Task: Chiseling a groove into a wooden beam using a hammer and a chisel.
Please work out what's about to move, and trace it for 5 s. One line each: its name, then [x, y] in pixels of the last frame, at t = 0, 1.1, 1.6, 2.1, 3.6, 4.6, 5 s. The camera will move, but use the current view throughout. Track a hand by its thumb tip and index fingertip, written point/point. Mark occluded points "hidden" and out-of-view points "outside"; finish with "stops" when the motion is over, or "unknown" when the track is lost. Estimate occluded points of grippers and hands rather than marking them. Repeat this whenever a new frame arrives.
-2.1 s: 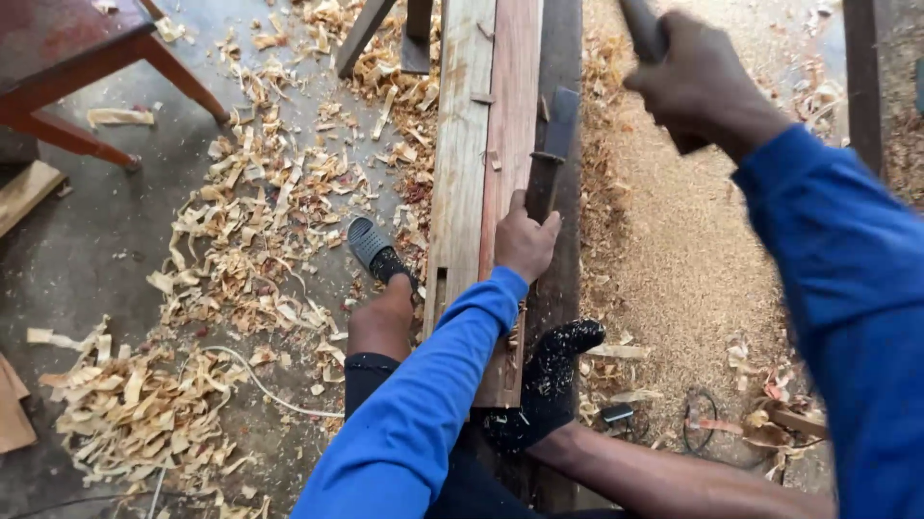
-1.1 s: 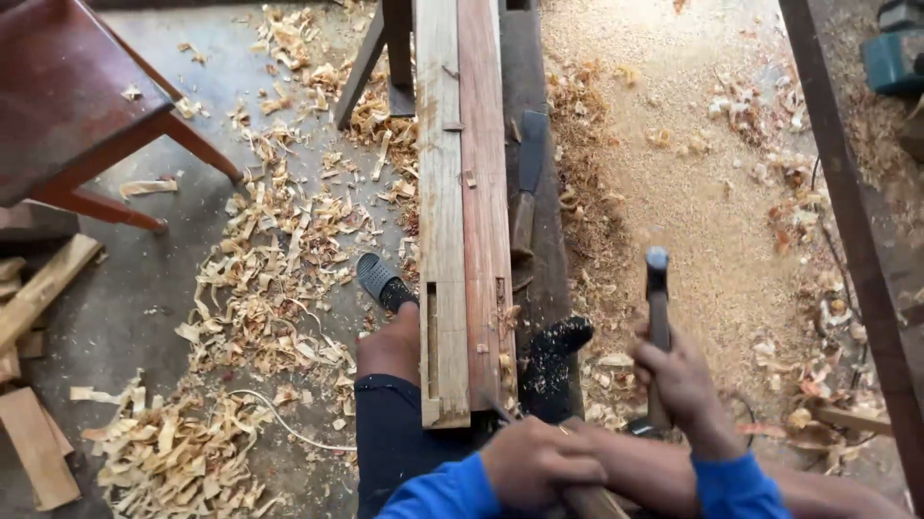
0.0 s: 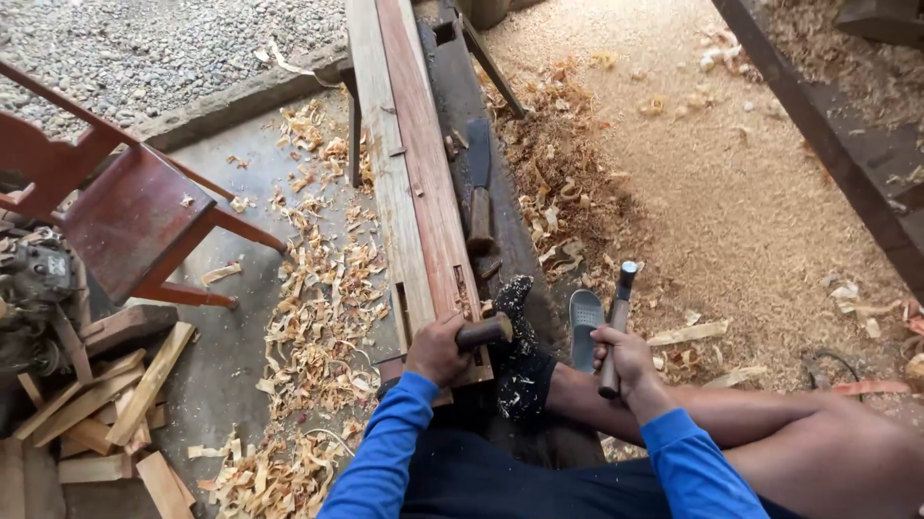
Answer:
claw hammer with wooden handle: [618, 323] [630, 328] [621, 362] [613, 405] [542, 428] [556, 408] [574, 415]
narrow chisel with wooden handle: [462, 339] [469, 385] [505, 376] [488, 372] [478, 358] [483, 361] [478, 348]
left hand: [473, 342]/[467, 329] [495, 394]/[497, 363] [514, 390]/[533, 386] [526, 393]/[507, 384] [513, 376]/[499, 374] [506, 381]/[501, 376] [505, 367]/[499, 363]
right hand: [595, 331]/[601, 331] [608, 342]/[613, 335] [597, 378]/[603, 367] [587, 416]/[596, 395] [541, 436]/[533, 416] [550, 411]/[551, 396] [547, 426]/[573, 404]

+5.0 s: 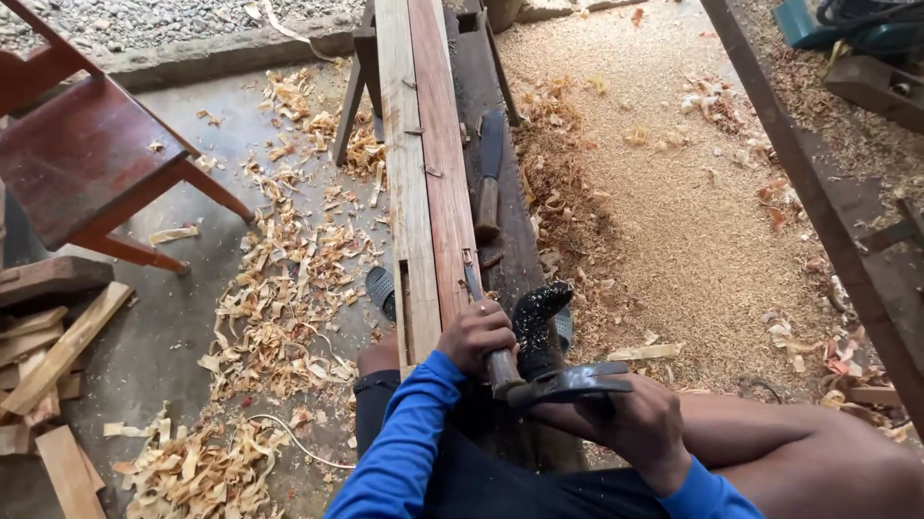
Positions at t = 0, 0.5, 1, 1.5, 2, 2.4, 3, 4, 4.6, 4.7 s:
claw hammer with wooden handle: [592, 396] [595, 366] [593, 363] [620, 261] [586, 127] [543, 220] [612, 339] [589, 336] stops
narrow chisel with wooden handle: [488, 329] [447, 172] [468, 192] [473, 191] [470, 211] [483, 243] [460, 230] [455, 287] [451, 254] [452, 259]
left hand: [514, 350]/[508, 345] [488, 159]/[475, 178] [496, 180]/[485, 182] [498, 184]/[491, 179] [499, 200]/[491, 191] [503, 242]/[497, 245] [519, 228]/[510, 201] [479, 312]/[474, 287] [488, 267]/[474, 252] [483, 280]/[460, 265]
right hand: [562, 407]/[592, 385] [585, 372]/[594, 364] [575, 372]/[594, 360] [598, 282]/[610, 275] [566, 160]/[581, 166] [536, 245]/[555, 240] [602, 329]/[597, 345] [582, 321]/[575, 338] stops

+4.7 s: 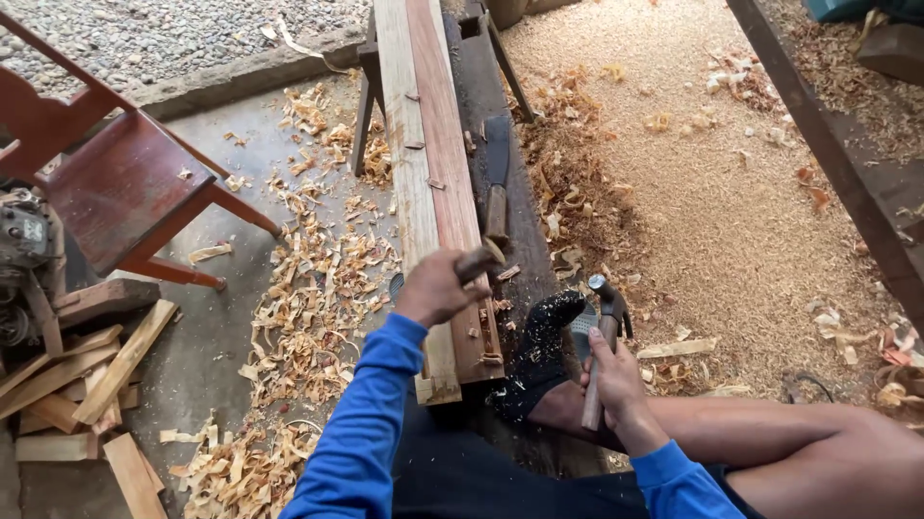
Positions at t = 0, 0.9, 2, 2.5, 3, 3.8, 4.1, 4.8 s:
narrow chisel with wooden handle: [456, 274] [448, 308] [399, 272] [442, 359] [440, 303] [455, 321] [443, 342] [441, 362]
left hand: [488, 293]/[465, 279] [476, 319]/[470, 311] [411, 249]/[417, 241] [478, 372]/[484, 348] [465, 293]/[465, 279] [486, 336]/[467, 290] [489, 344]/[472, 330] [489, 349]/[467, 344]

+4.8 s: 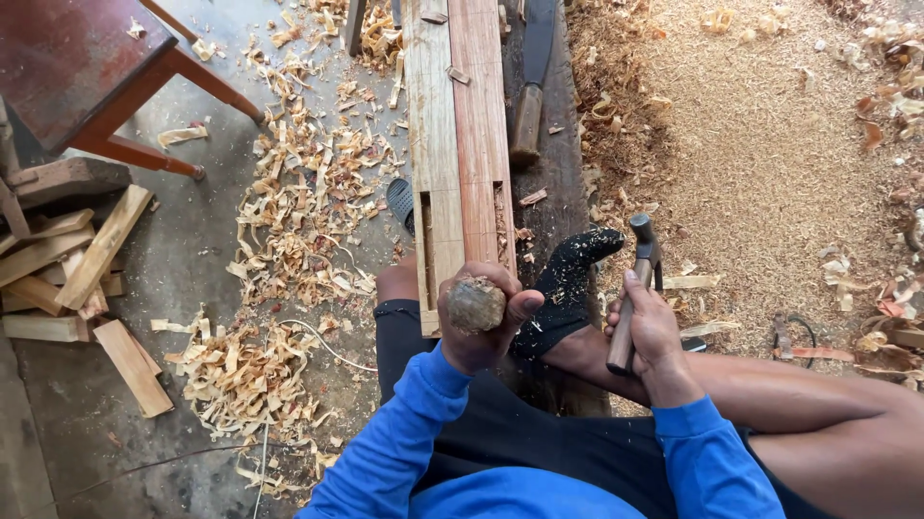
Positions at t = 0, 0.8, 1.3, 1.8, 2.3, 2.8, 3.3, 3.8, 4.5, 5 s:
claw hammer with wooden handle: [637, 288] [635, 290] [637, 290] [558, 317] [596, 320] [584, 308] [652, 330] [666, 323] [656, 303] [653, 304]
narrow chisel with wooden handle: [479, 307] [489, 304] [476, 306] [497, 302] [513, 301] [532, 300] [512, 292] [606, 147] [580, 157] [550, 169]
wide chisel with wooden handle: [531, 84] [531, 84] [531, 84] [531, 84] [531, 84] [531, 84] [531, 84] [531, 84] [544, 87] [519, 53]
left hand: [538, 298]/[510, 289] [543, 295]/[519, 287] [524, 285]/[501, 283] [536, 288]/[520, 277] [555, 276]/[547, 241] [570, 281]/[556, 264] [580, 270]/[542, 280] [607, 201]/[616, 203] [565, 160]/[578, 122] [525, 49]/[496, 6]
right hand: [631, 272]/[624, 292] [628, 275]/[620, 293] [624, 279]/[620, 296] [557, 370]/[595, 328] [568, 383]/[595, 329] [583, 352]/[618, 318] [636, 330]/[628, 334] [659, 310]/[647, 325] [645, 293]/[639, 310] [648, 292]/[636, 305]

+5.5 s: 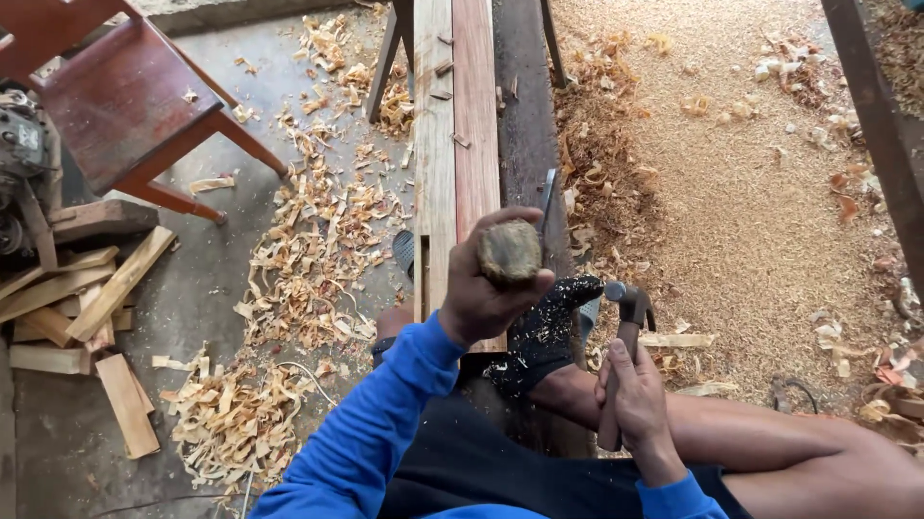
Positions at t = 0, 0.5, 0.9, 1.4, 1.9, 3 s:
claw hammer with wooden handle: [624, 353] [622, 355] [621, 358] [923, 326] outside [640, 404]
wide chisel with wooden handle: [505, 262] [509, 300] [517, 297] [490, 329] [468, 342] [516, 301]
left hand: [550, 271]/[528, 210] [595, 302]/[576, 248] [588, 294]/[577, 254] [557, 297]/[548, 265] [553, 301]/[542, 269] [577, 278]/[576, 239]
right hand: [617, 343]/[607, 353] [616, 343]/[608, 357] [615, 345]/[608, 359] [792, 358]/[744, 325] [572, 338]/[606, 338] [639, 398]/[621, 409]

